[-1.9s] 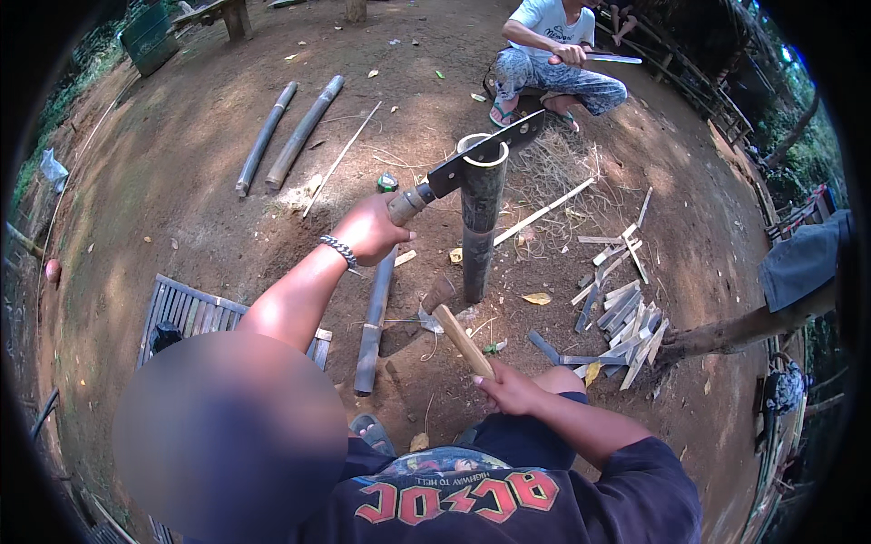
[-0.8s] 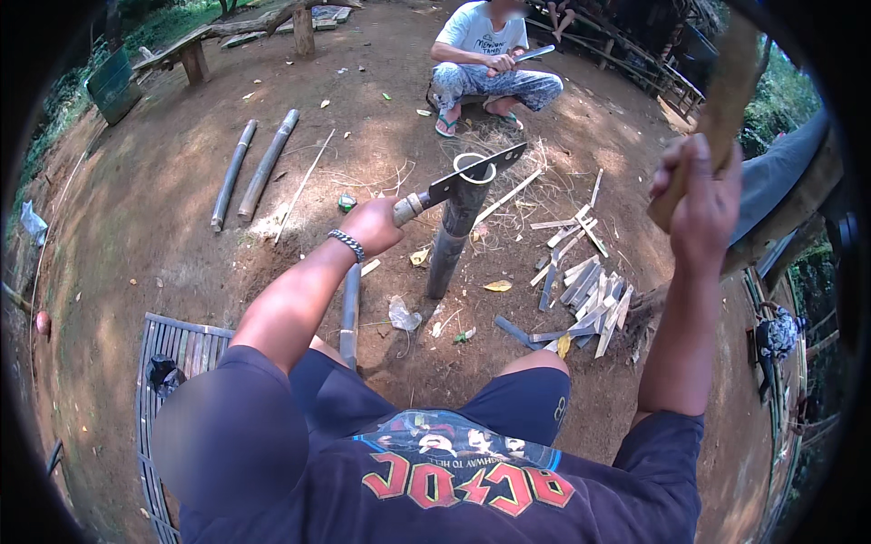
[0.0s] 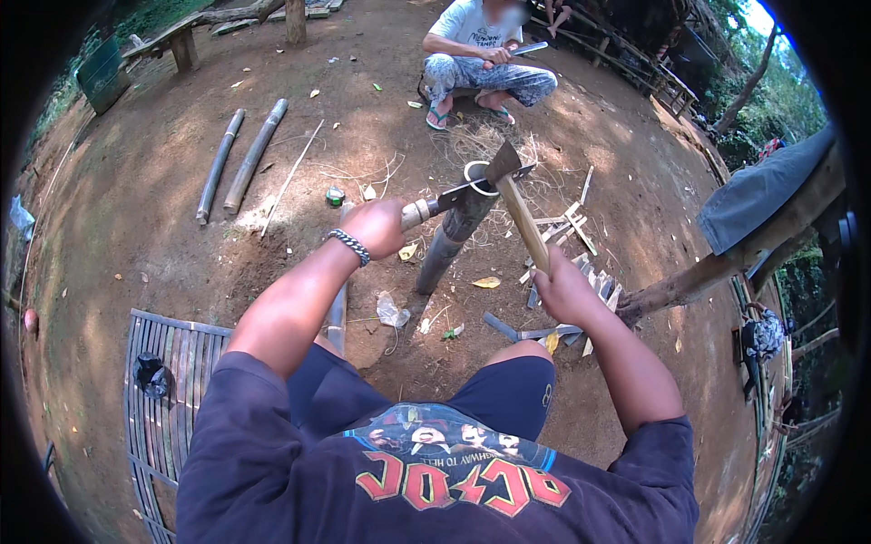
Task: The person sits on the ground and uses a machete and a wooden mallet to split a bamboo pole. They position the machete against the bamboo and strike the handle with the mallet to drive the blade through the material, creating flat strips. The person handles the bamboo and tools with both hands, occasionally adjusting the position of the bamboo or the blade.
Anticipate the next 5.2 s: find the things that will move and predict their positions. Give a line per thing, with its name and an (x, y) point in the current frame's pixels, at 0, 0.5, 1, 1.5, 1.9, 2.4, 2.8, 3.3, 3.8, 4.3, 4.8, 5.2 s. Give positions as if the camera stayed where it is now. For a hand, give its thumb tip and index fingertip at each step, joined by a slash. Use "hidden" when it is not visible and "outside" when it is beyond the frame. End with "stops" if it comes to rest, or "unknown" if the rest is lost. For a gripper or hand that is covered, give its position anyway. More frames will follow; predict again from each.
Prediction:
machete with wooden handle: (450, 199) (446, 207) (434, 206) (433, 208) (436, 210) (435, 212) (432, 209) (429, 220) (434, 217) (435, 214) (428, 213) (425, 210)
wooden-handled hatchet (mallet): (520, 212) (514, 212) (754, 222) (770, 222) (623, 164) (496, 203) (470, 235) (461, 240) (471, 244) (477, 239) (545, 192) (606, 150)
left hand: (394, 234)/(394, 219) (388, 242)/(389, 227) (378, 242)/(380, 227) (374, 241)/(374, 229) (374, 235)/(380, 225) (375, 241)/(378, 228) (377, 235)/(378, 229) (380, 245)/(379, 240) (382, 240)/(382, 235) (384, 242)/(386, 238) (379, 247)/(375, 238) (377, 244)/(373, 233)
right hand: (548, 251)/(554, 244) (551, 239)/(556, 234) (674, 207)/(683, 200) (700, 194)/(705, 184) (606, 219)/(600, 214) (510, 265)/(513, 254) (490, 290)/(496, 281) (482, 295)/(492, 284) (492, 299)/(501, 284) (496, 294)/(504, 282) unknown

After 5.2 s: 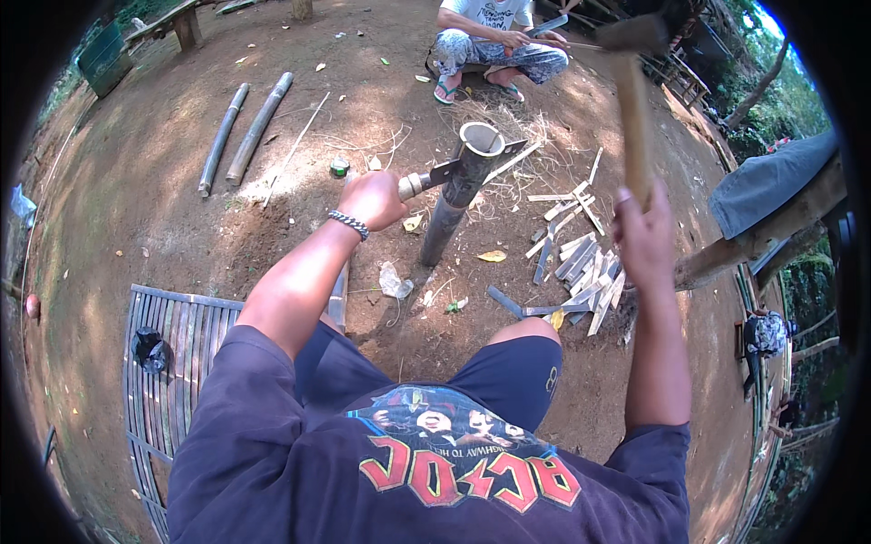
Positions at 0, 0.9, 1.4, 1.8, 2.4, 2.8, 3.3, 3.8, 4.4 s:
machete with wooden handle: (444, 173) (443, 185) (440, 185) stops
wooden-handled hatchet (mallet): (634, 120) (784, 223) (795, 215) (618, 164) (625, 94) (504, 188) (495, 195) (510, 171) (625, 123)
left hand: (393, 204)/(389, 194) (394, 210)/(394, 202) (390, 208)/(388, 200) (387, 205)/(387, 200) (385, 212)/(386, 206) (396, 211)/(394, 205) (392, 214)/(394, 210) (397, 213)/(398, 209) (401, 220)/(400, 210)
right hand: (625, 194)/(626, 188) (712, 216)/(710, 201) (714, 184)/(721, 168) (599, 230)/(601, 224) (565, 201)/(569, 175) (516, 258)/(523, 242) (507, 265)/(512, 253) (513, 252)/(520, 238) (580, 210)/(589, 190)

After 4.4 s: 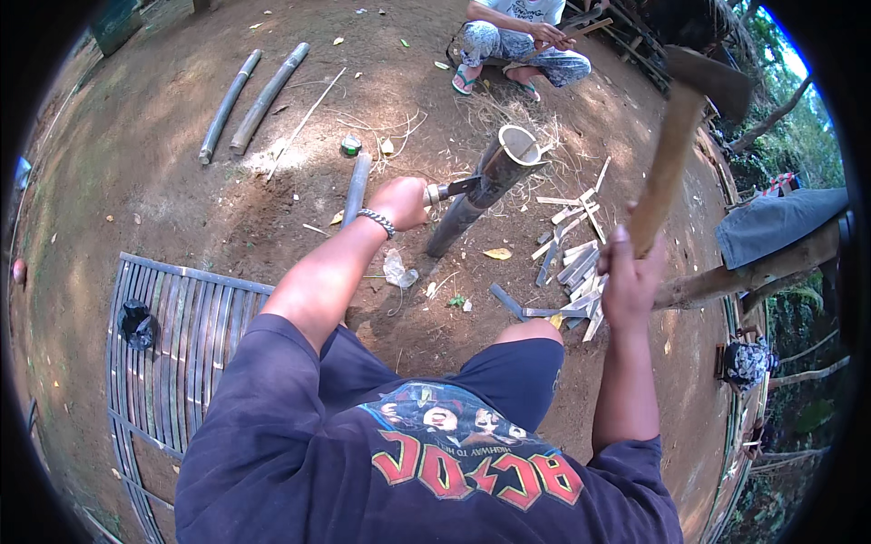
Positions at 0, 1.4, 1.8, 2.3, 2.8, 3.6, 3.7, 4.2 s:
machete with wooden handle: (461, 186) (414, 185) (423, 182) (426, 179) (428, 179) (430, 179) (428, 180) (437, 188)
wooden-handled hatchet (mallet): (670, 156) (672, 223) (539, 183) (605, 169) (633, 172) (543, 165) (556, 153) (502, 169)
thick dark bamboo pole: (476, 199) (449, 193) (456, 189) (458, 185) (458, 187) (459, 184) (456, 184) (463, 192)
left hand: (420, 211)/(419, 201) (377, 194)/(376, 212) (388, 189)/(383, 210) (389, 186)/(386, 208) (393, 186)/(386, 209) (398, 185)/(387, 210) (397, 186)/(387, 210) (408, 197)/(395, 221)
right hand: (615, 232)/(625, 212) (613, 261)/(623, 236) (542, 243)/(545, 227) (568, 213)/(571, 201) (575, 208)/(583, 198) (536, 231)/(540, 218) (548, 220)/(552, 204) (512, 244)/(519, 223)

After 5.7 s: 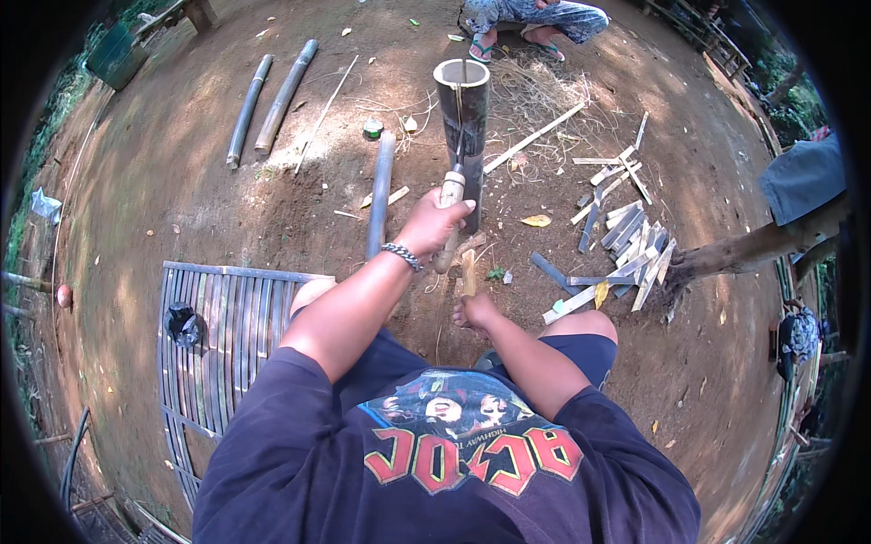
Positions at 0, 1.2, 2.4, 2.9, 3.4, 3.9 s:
machete with wooden handle: (459, 156) (543, 186) (553, 164) (550, 148) (535, 153) (526, 167)
wooden-handled hatchet (mallet): (470, 275) (448, 279) (444, 272) (282, 243) (256, 377) (266, 375)
thick dark bamboo pole: (468, 147) (506, 169) (516, 156) (508, 156) (496, 158) (492, 165)
left hand: (466, 205)/(457, 206) (476, 311)/(459, 307) (473, 289)/(467, 290) (330, 208)/(335, 211) (305, 349)/(300, 356) (325, 356)/(324, 365)
right hand: (458, 293)/(459, 296) (544, 239)/(548, 225) (562, 206)/(562, 201) (559, 184)/(559, 184) (541, 196)/(544, 186) (522, 216)/(525, 206)

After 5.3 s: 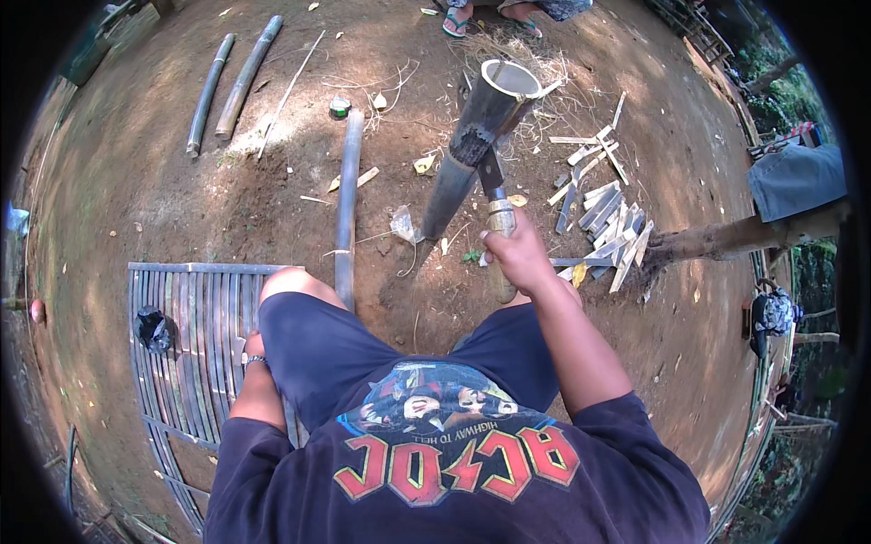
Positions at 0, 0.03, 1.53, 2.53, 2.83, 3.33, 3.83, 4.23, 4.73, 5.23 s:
machete with wooden handle: (491, 174) (494, 176) (500, 215) (535, 177) (504, 183) (505, 168) (510, 169) (525, 149) (497, 159) (474, 219)
thick dark bamboo pole: (467, 152) (469, 154) (517, 157) (512, 134) (485, 156) (487, 152) (490, 157) (495, 149) (480, 145) (488, 177)
left hand: (266, 327)/(265, 330) (264, 324)/(263, 327) (553, 170)/(528, 97) (328, 198)/(309, 195) (340, 204)/(324, 199) (396, 210)/(387, 197) (495, 314)/(495, 307) (387, 287)/(385, 266) (385, 197)/(378, 169) (513, 202)/(503, 103)
right hand: (485, 233)/(491, 217) (486, 235)/(493, 219) (488, 277)/(499, 257) (532, 235)/(547, 208) (490, 235)/(495, 225) (486, 221)/(493, 211) (493, 221)/(502, 210) (506, 196)/(511, 187) (477, 210)/(484, 198) (454, 271)/(460, 260)

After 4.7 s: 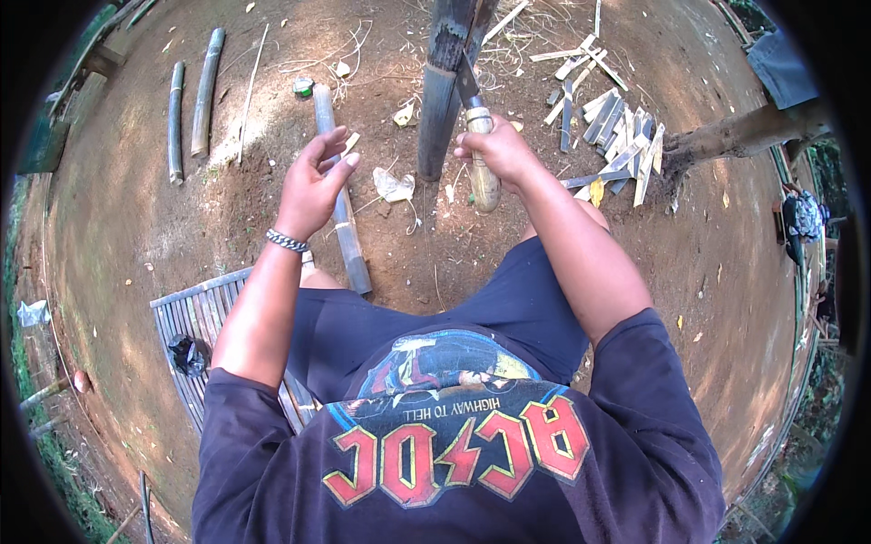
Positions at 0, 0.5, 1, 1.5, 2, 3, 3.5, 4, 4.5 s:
machete with wooden handle: (467, 84) (461, 154) (454, 185) (448, 175) (499, 149) (493, 122) (498, 125) (492, 119) (572, 147)
thick dark bamboo pole: (444, 75) (456, 103) (473, 201) (468, 195) (510, 87) (477, 88) (483, 91) (478, 85) (545, 120)
left hand: (353, 156)/(341, 131) (483, 118)/(435, 17) (485, 217)/(472, 132) (489, 204)/(467, 122) (541, 92)/(514, 37) (526, 218)/(489, 172) (515, 225)/(488, 192) (514, 223)/(498, 204) (577, 234)/(562, 217)
right hand: (460, 142)/(466, 129) (453, 213)/(458, 200) (460, 267)/(465, 245) (465, 249)/(471, 232) (498, 185)/(500, 173) (476, 173)/(482, 156) (468, 171)/(478, 161) (468, 163)/(477, 156) (549, 180)/(553, 178)

